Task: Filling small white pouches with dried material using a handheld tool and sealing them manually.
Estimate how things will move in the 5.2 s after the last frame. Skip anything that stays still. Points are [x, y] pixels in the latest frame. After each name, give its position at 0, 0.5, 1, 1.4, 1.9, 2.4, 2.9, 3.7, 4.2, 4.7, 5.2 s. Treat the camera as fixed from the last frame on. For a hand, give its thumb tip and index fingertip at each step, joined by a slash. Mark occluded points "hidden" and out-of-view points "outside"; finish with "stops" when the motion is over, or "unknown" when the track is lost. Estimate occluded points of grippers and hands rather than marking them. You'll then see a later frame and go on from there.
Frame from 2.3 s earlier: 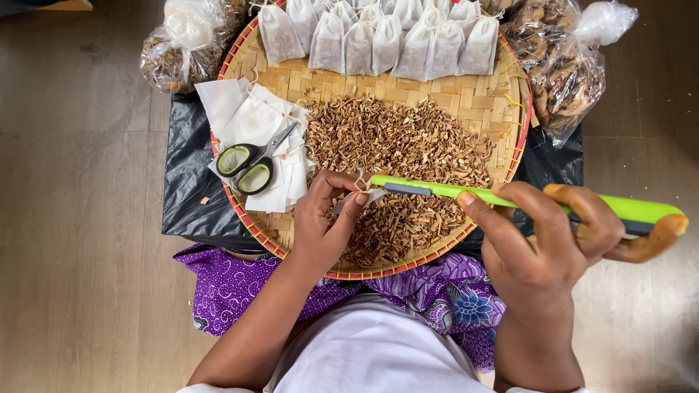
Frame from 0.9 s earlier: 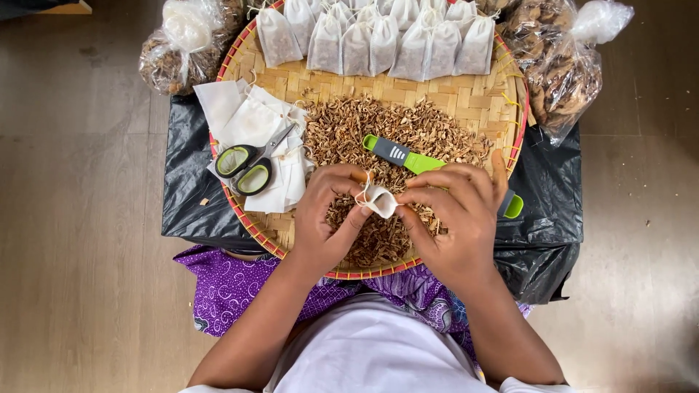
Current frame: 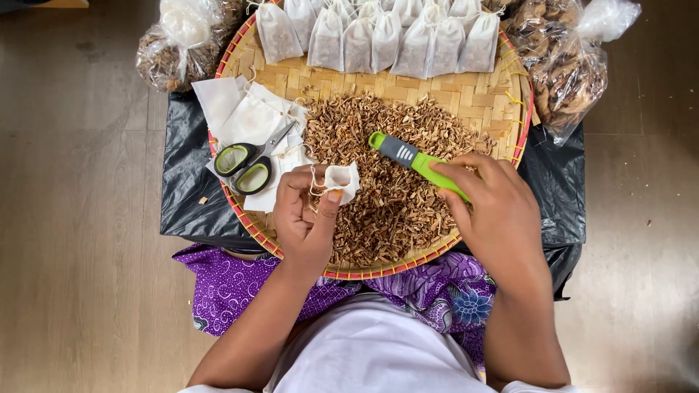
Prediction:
green and gray measuring spoon: [442, 175] [470, 184] [491, 174] [471, 181] [482, 179] [485, 186] [493, 188] [496, 189] [503, 138] [473, 168] [495, 168]
small white drawstring pouch: [342, 181] [345, 181] [347, 180] [346, 179] [355, 177] [369, 181] [369, 182] [368, 182] [361, 177] [361, 177] [367, 176]
left hand: [338, 193]/[322, 183] [339, 194]/[323, 184] [341, 192]/[328, 180] [340, 191]/[327, 181] [352, 190]/[341, 184] [363, 192]/[353, 185] [363, 192]/[353, 186] [362, 190]/[353, 183] [356, 189]/[347, 184] [357, 189]/[346, 184] [362, 191]/[353, 185]
right hand: [449, 194]/[438, 168] [469, 201]/[455, 176] [484, 184]/[476, 155] [462, 199]/[449, 170] [478, 197]/[472, 167] [480, 200]/[475, 180] [478, 183]/[467, 187] [467, 184]/[467, 194] [493, 143]/[482, 125] [468, 180]/[453, 157] [490, 186]/[486, 157]

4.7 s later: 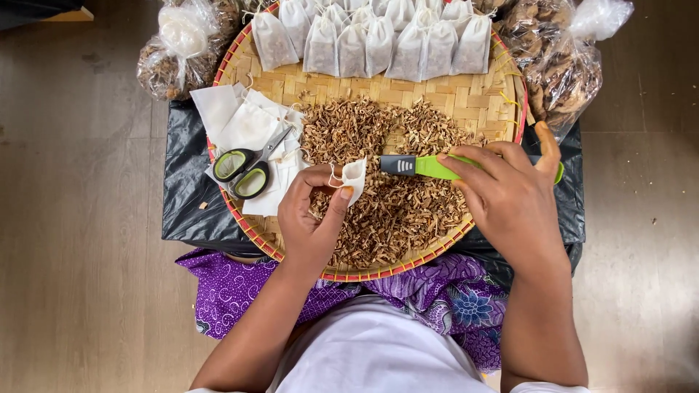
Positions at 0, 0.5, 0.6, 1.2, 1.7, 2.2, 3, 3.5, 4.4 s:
green and gray measuring spoon: [464, 168] [485, 168] [486, 172] [490, 181] [491, 181] [430, 166] [428, 167] [437, 196] [509, 183]
small white drawstring pouch: [353, 179] [360, 178] [362, 178] [363, 182] [362, 182] [370, 192] [347, 186] stops
left hand: [349, 191]/[338, 186] [354, 193]/[346, 188] [356, 193]/[347, 188] [358, 193]/[349, 188] [356, 193]/[347, 187] [359, 199]/[353, 198] [340, 194]/[337, 188] [333, 190]/[327, 185] [340, 195]/[329, 183]
right hand: [460, 180]/[445, 158] [481, 186]/[476, 157] [481, 190]/[479, 164] [472, 169]/[461, 177] [468, 177]/[452, 182] [420, 177]/[424, 157] [406, 184]/[416, 150] [426, 206]/[414, 185] [497, 176]/[480, 160]

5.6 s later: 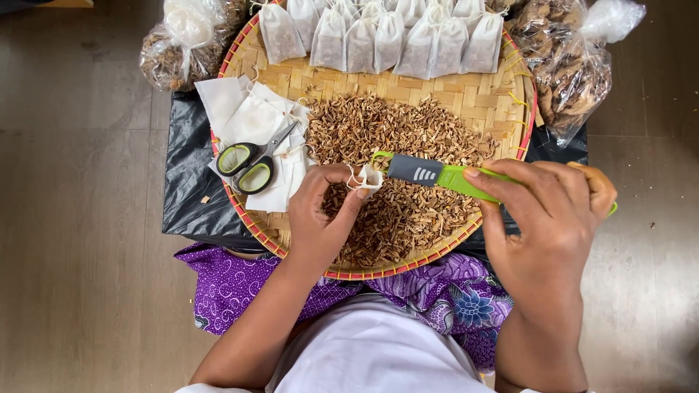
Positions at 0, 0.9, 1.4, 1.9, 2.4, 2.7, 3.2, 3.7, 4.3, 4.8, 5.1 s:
green and gray measuring spoon: [491, 184] [506, 173] [507, 150] [468, 174] [464, 178] [479, 173] [491, 172] [508, 179] [532, 140] [474, 149] [475, 164]
right hand: [478, 191]/[472, 177] [502, 164]/[490, 171] [503, 154]/[491, 129] [462, 189]/[449, 160] [459, 193]/[444, 165] [475, 190]/[465, 155] [481, 181]/[477, 157] [483, 171]/[470, 171] [526, 140]/[516, 116] [467, 161]/[449, 140] [465, 178]/[456, 151]

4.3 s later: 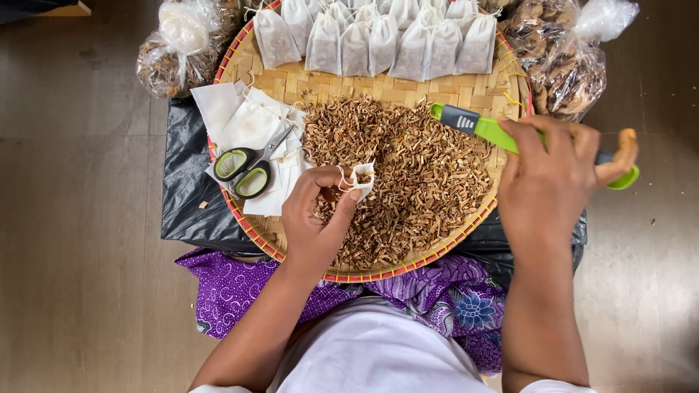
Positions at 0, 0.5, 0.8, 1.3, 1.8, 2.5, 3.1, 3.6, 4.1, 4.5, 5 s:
green and gray measuring spoon: [524, 142] [467, 152] [469, 167] [492, 176] [483, 175] [442, 173] [442, 173] [444, 172] [455, 161] [462, 179] [481, 182]
small white drawstring pouch: [363, 179] [363, 180] [365, 181] [370, 182] [364, 182] [377, 196] [379, 201] [353, 184] [350, 182] [358, 182] [361, 183]
left hand: [356, 194]/[347, 187] [357, 196]/[346, 189] [358, 196]/[350, 187] [363, 196]/[352, 187] [355, 193]/[348, 182] [363, 197]/[362, 192] [367, 197]/[368, 193] [341, 188]/[343, 182] [343, 189]/[337, 184] [352, 192]/[345, 179] [357, 191]/[348, 185]
right hand: [519, 142]/[508, 119] [460, 164]/[442, 143] [459, 180]/[449, 154] [476, 192]/[477, 162] [472, 192]/[470, 160] [392, 196]/[392, 169] [393, 200]/[396, 199] [417, 190]/[429, 154] [449, 173]/[450, 144] [461, 193]/[460, 162] [475, 170]/[462, 177]

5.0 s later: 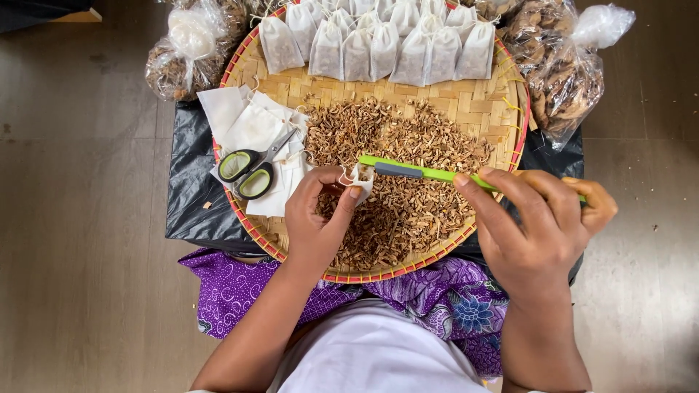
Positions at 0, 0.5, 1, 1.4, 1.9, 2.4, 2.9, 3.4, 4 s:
green and gray measuring spoon: [481, 181] [490, 139] [453, 129] [458, 159] [481, 170] [490, 170] [490, 180] [454, 159] [434, 160]
small white drawstring pouch: [362, 182] [361, 178] [360, 180] [360, 179] [365, 180] [367, 180] [367, 186] [369, 185] [383, 192]
left hand: [358, 190]/[349, 184] [354, 190]/[345, 181] [354, 188]/[346, 183] [353, 186]/[347, 182] [358, 193]/[351, 183] [361, 193]/[350, 183] [361, 191]/[352, 182] [359, 194]/[350, 180] [366, 195]/[364, 191]
right hand: [475, 170]/[462, 176] [488, 142]/[480, 123] [447, 135]/[438, 116] [451, 170]/[445, 146] [481, 190]/[475, 153] [485, 169]/[475, 167] [485, 165]/[464, 179] [455, 171]/[451, 140] [403, 186]/[402, 183]

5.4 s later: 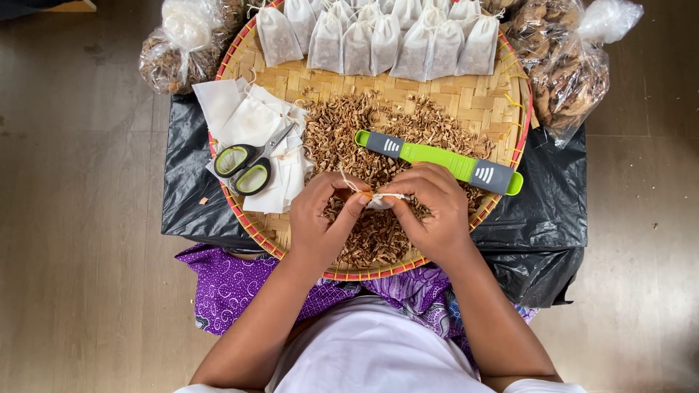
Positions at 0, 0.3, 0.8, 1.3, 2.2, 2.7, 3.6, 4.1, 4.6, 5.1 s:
small white drawstring pouch: [381, 201] [390, 203] [402, 203] [396, 204] [374, 182] [374, 194] [366, 223] [374, 220] [373, 213] [378, 213]
left hand: [362, 190]/[364, 190] [373, 200]/[370, 198] [360, 193]/[361, 194] [368, 196]/[368, 176] [375, 200]/[377, 197] [364, 200]/[362, 196] [370, 204]/[358, 200] [381, 207]/[381, 195] [373, 199]/[375, 196] [379, 203]/[379, 200]
right hand: [387, 195]/[386, 193] [378, 205]/[379, 191] [398, 195]/[393, 190] [391, 193]/[387, 187] [379, 207]/[382, 197] [397, 202]/[397, 199] [384, 205]/[382, 203] stops

